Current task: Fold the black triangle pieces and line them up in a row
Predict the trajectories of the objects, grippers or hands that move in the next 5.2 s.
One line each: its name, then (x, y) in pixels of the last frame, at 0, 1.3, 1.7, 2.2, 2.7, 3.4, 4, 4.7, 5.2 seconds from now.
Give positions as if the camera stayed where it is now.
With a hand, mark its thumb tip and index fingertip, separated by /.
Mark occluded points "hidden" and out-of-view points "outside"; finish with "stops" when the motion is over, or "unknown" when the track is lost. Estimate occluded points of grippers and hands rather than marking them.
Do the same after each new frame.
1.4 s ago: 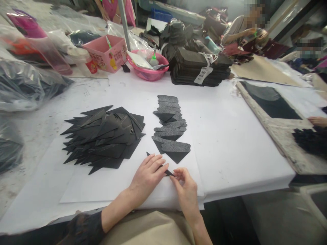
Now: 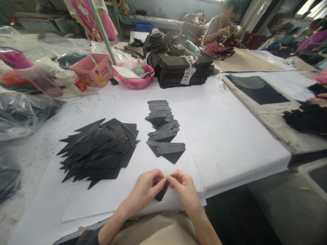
black triangle piece: (161, 189) (153, 182) (147, 178) (95, 158) hidden hidden hidden hidden hidden
black triangle piece: (172, 152) (172, 152) (172, 152) (171, 150) (168, 152) (168, 153) (201, 158) (166, 184) (165, 185)
left hand: (165, 178)/(164, 184) (148, 173)/(144, 178) (131, 166)/(132, 181) (84, 161)/(97, 163) (157, 158)/(161, 151) (160, 157)/(161, 152) (160, 154)/(162, 152) (161, 151)/(162, 153) (158, 179)/(157, 180)
right hand: (168, 175)/(168, 179) (164, 172)/(168, 179) (168, 170)/(168, 174) (173, 156)/(171, 150) (169, 156)/(169, 151) (172, 157)/(171, 155) (203, 158)/(205, 155) (170, 180)/(165, 174) (168, 179)/(164, 176)

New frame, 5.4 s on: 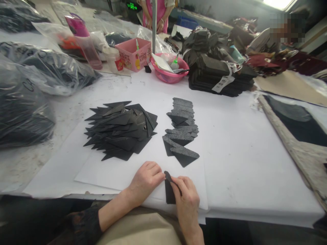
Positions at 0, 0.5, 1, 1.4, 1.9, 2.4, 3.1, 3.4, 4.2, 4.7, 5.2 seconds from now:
black triangle piece: (170, 188) (167, 188) (167, 188) (166, 189) (166, 189) (166, 189) (162, 182) (162, 183) (162, 179) stops
left hand: (166, 176)/(163, 178) (165, 177)/(168, 174) (164, 177)/(166, 177) (164, 177)/(167, 175) (163, 177)/(165, 176) (163, 177)/(165, 176) (158, 173)/(163, 169) (157, 174)/(163, 169) (157, 171)/(163, 166) (158, 173)/(165, 168) (159, 174)/(166, 170)
right hand: (174, 182)/(171, 178) (173, 183)/(169, 179) (173, 184)/(170, 177) (173, 184)/(167, 177) (173, 184)/(167, 178) (173, 184)/(167, 178) (167, 174)/(162, 169) (168, 179)/(165, 173) (171, 180)/(166, 173) (175, 183)/(171, 179) (180, 192)/(174, 182)

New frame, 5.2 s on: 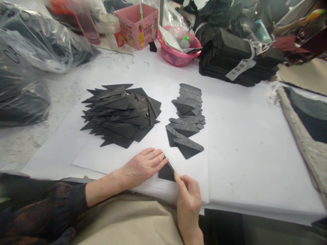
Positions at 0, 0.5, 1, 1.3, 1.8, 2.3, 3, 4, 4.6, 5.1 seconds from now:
left hand: (160, 165)/(168, 161) (161, 165)/(169, 161) (163, 170)/(171, 164) (165, 171)/(172, 166) (169, 173)/(174, 169) (170, 177)/(176, 171) (172, 182)/(180, 177) (174, 182)/(181, 179) stops
right hand: (181, 183)/(175, 173) (180, 183)/(175, 173) (181, 184)/(177, 174) (183, 186)/(178, 176) (183, 186)/(177, 175) (184, 187)/(181, 181) (185, 188)/(182, 181) (187, 189)/(182, 184) stops

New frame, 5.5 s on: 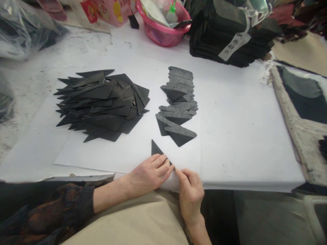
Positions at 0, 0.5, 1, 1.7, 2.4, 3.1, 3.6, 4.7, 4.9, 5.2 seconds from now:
black triangle piece: (159, 154) (159, 155) (159, 154) (161, 159) (161, 156) (165, 176) (169, 180) stops
left hand: (167, 171)/(175, 167) (168, 172)/(175, 168) (167, 171)/(173, 167) (155, 160)/(162, 156) (152, 156)/(158, 155) (169, 167)/(166, 172) (176, 169)/(169, 176) (175, 169)/(164, 174) stops
right hand: (182, 175)/(176, 171) (183, 177)/(179, 171) (176, 171)/(177, 171) (181, 171)/(182, 169) (173, 164)/(172, 165) (176, 166)/(175, 167) (180, 167)/(178, 168) (192, 157)/(184, 167) (185, 160)/(179, 166) (180, 160)/(181, 171)

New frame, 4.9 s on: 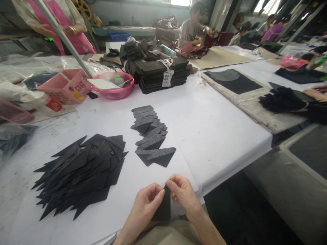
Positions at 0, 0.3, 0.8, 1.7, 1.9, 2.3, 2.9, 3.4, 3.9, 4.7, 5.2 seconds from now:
black triangle piece: (164, 206) (164, 206) (163, 208) (144, 194) (143, 193) (80, 173) (113, 149) stops
black triangle piece: (163, 157) (163, 157) (163, 157) (163, 157) (163, 157) (163, 157) (159, 160) (178, 164) (166, 190) (166, 192) (166, 193)
left hand: (165, 189)/(161, 201) (165, 190)/(162, 201) (164, 190)/(161, 202) (131, 182)/(129, 194) (128, 182)/(127, 196) (60, 186)/(70, 186) (145, 170)/(149, 161) (150, 164)/(150, 155) (148, 165)/(147, 165) (154, 186)/(153, 190) (153, 189)/(155, 184)
right hand: (168, 178)/(170, 185) (164, 179)/(173, 189) (169, 173)/(166, 187) (160, 184)/(164, 195) (159, 184)/(164, 196) (165, 168)/(166, 173) (159, 160)/(158, 157) (171, 160)/(173, 155) (162, 182)/(161, 182) (164, 185)/(159, 185) (165, 186)/(159, 187)

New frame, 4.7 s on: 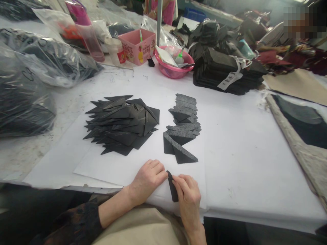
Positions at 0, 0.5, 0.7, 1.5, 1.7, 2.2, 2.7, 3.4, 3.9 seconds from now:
black triangle piece: (173, 186) (172, 187) (172, 187) (172, 187) (171, 186) (166, 179) (168, 181) stops
left hand: (167, 174)/(164, 177) (167, 177)/(170, 174) (167, 177)/(169, 174) (166, 176)/(168, 175) (165, 174)/(167, 172) (163, 170)/(166, 167) (161, 171)/(166, 167) (160, 173)/(167, 169) (163, 175)/(170, 171)
right hand: (177, 180)/(173, 177) (178, 182)/(171, 179) (178, 182)/(172, 179) (178, 183)/(171, 178) (176, 179)/(169, 174) (171, 173)/(168, 167) (177, 183)/(172, 176) stops

